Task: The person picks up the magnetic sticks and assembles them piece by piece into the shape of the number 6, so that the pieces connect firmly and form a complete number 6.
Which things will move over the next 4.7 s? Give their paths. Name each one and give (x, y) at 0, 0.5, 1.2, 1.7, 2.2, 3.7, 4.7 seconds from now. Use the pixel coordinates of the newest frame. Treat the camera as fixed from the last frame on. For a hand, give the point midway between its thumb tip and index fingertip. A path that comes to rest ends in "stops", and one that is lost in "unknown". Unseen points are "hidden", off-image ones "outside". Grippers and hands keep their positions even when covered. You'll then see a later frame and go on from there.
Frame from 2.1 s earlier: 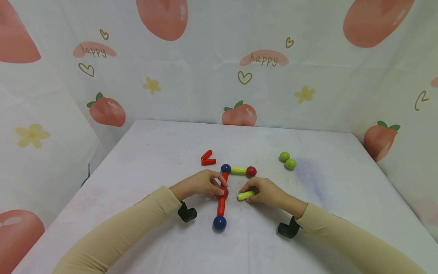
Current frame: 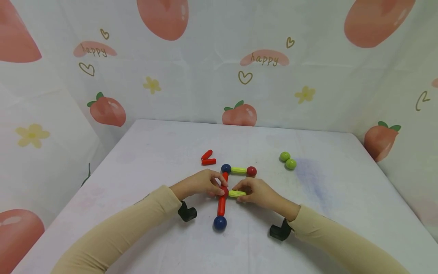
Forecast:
red magnetic stick: (209, 162) (209, 162) (209, 162) (209, 162) (209, 162) (240, 207) (246, 224)

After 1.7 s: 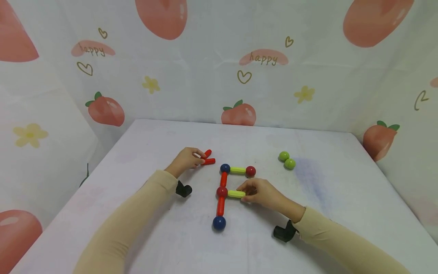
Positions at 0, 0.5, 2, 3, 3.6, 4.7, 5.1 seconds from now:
red magnetic stick: (208, 161) (208, 161) (239, 207) (246, 224) stops
left hand: (203, 161) (203, 163) (232, 205) (241, 224) (242, 224) (223, 193) (223, 193)

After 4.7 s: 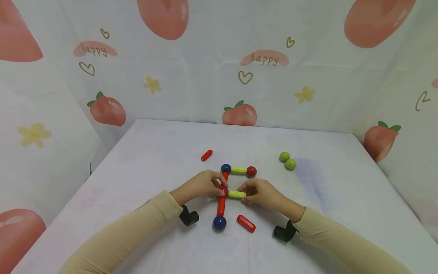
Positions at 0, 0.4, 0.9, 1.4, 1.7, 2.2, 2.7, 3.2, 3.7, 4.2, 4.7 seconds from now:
red magnetic stick: (246, 223) (246, 223) (246, 223) (246, 223) (246, 223) (245, 223) (243, 224) (237, 225) stops
right hand: (238, 198) (238, 198) (239, 197) (241, 198) (242, 213) (241, 228) (240, 230) (233, 230) stops

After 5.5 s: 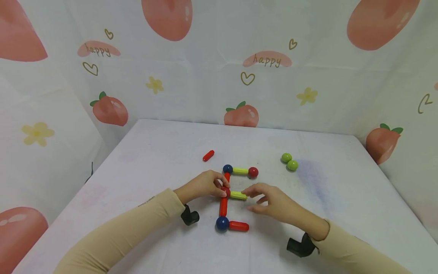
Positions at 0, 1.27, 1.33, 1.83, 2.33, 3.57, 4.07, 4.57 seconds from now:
green magnetic ball: (292, 165) (292, 165) (292, 165) (292, 166) (292, 166) (285, 173) (276, 179) (265, 187)
right hand: (243, 204) (294, 162) (293, 163) (291, 167) (291, 167) (283, 175) (273, 182) (262, 189)

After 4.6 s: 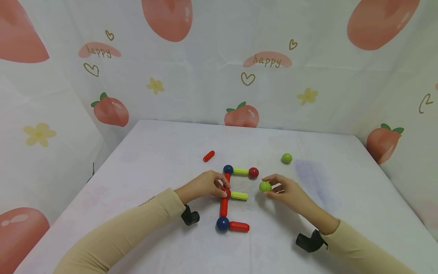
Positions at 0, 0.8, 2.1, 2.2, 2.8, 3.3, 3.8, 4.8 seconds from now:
green magnetic ball: (265, 187) (257, 198) (255, 198) stops
right hand: (262, 190) (254, 201) (251, 202) stops

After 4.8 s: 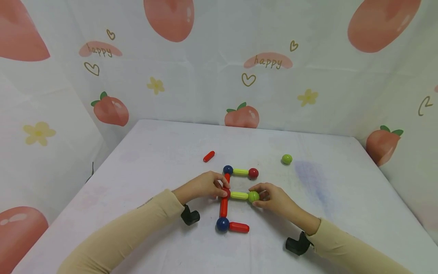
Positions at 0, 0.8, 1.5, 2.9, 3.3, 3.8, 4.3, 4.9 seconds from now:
red magnetic stick: (209, 156) (209, 157) (209, 156) (248, 207) (249, 220) stops
left hand: (226, 194) (203, 158) (203, 160) (240, 208) (243, 220) (243, 221) (242, 211) (226, 194)

